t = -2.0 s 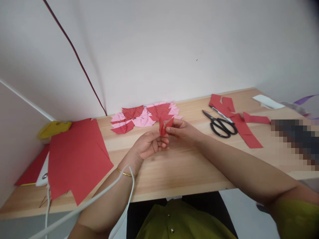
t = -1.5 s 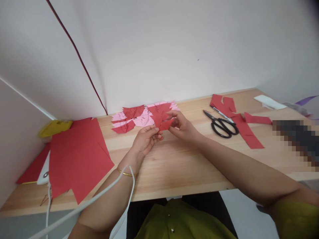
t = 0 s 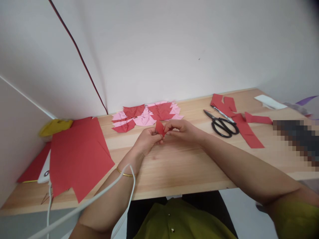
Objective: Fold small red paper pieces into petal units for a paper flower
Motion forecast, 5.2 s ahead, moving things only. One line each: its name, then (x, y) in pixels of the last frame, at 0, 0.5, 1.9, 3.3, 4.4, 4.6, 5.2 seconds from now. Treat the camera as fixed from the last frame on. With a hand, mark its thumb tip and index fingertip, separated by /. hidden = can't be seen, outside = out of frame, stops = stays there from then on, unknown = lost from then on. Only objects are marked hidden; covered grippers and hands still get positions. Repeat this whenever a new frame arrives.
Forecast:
right hand: (167, 133)/(166, 134) (166, 132)/(168, 130) (169, 123)/(167, 124) (165, 133)/(164, 131) (166, 128)/(168, 134) (165, 132)/(165, 133) (166, 126)/(166, 133)

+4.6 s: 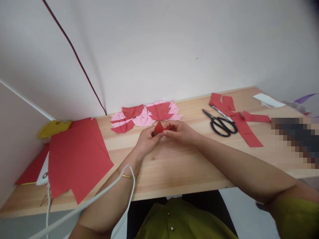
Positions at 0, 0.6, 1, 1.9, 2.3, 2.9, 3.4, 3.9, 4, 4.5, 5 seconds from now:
small folded red paper piece: (159, 128) (160, 129) (159, 128) (161, 127) (166, 128) (166, 133) (166, 131) (166, 129) (165, 127) (167, 128) (169, 130)
right hand: (163, 132)/(164, 133) (165, 126)/(165, 133) (164, 130)/(164, 133) (164, 132)/(163, 129) (164, 133)/(162, 128) (164, 133)/(166, 133) (164, 133)/(164, 130) (165, 129)/(162, 127) (165, 131)/(162, 126) (165, 126)/(165, 130) (171, 116)/(165, 131)

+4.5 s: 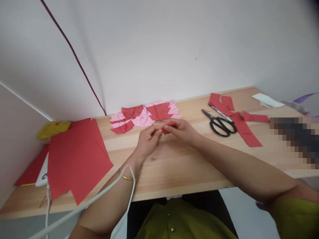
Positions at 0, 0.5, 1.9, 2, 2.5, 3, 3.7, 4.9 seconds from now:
small folded red paper piece: (167, 128) (169, 130) (159, 128) (159, 128) (157, 126) (157, 125) (158, 124) (151, 126)
left hand: (162, 131)/(163, 134) (162, 132)/(163, 135) (163, 132)/(162, 132) (163, 131)/(161, 132) (160, 128)/(158, 132) (160, 128)/(158, 131) (158, 130)/(159, 132) (156, 128)/(154, 129)
right hand: (164, 127)/(164, 130) (171, 116)/(165, 131) (159, 129)/(161, 127) (157, 129)/(160, 128) (155, 127)/(158, 128) (156, 126)/(159, 128) (156, 127)/(160, 129) (155, 131)/(159, 136)

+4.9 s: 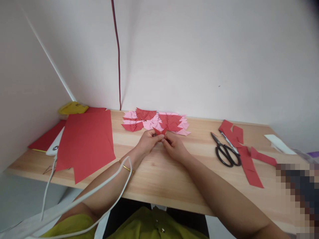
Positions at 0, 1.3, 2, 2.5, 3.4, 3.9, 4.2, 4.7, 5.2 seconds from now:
small folded red paper piece: (160, 133) (163, 134) (164, 134) (166, 135) (166, 136) (167, 136) (166, 134) (167, 134) (169, 136)
left hand: (165, 136)/(163, 136) (166, 138)/(165, 138) (165, 137)/(163, 137) (165, 137)/(164, 139) (164, 138)/(162, 140) (166, 136)/(160, 138) (165, 135)/(162, 137) (167, 137)/(165, 138) (167, 140)/(166, 143)
right hand: (163, 139)/(165, 144) (168, 134)/(166, 138) (178, 128)/(172, 131) (172, 131)/(172, 130) (180, 126)/(171, 133) (170, 132)/(167, 137) (178, 128)/(167, 135) (167, 134)/(168, 134) unknown

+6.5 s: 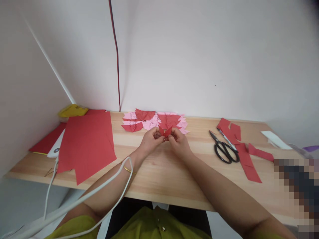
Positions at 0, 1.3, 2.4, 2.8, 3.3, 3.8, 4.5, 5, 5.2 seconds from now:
small folded red paper piece: (165, 133) (162, 140) (163, 140) (166, 138) (165, 137) (164, 136) stops
left hand: (167, 138)/(164, 135) (163, 136)/(164, 140) (165, 134)/(164, 139) (167, 138)/(166, 138) (168, 142)/(167, 140) (168, 144)/(167, 141) (166, 138)/(165, 138) stops

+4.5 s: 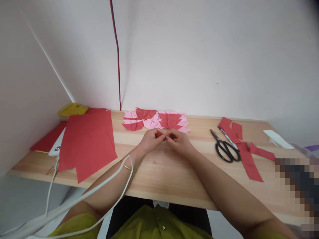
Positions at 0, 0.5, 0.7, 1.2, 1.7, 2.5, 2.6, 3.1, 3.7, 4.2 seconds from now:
right hand: (167, 138)/(168, 140) (168, 137)/(167, 138) (170, 137)/(167, 138) (167, 137)/(169, 139) (169, 134)/(169, 135) (167, 134)/(169, 135) (168, 134)/(169, 135) (166, 135)/(166, 132) (169, 136)/(167, 137) (167, 136)/(167, 135)

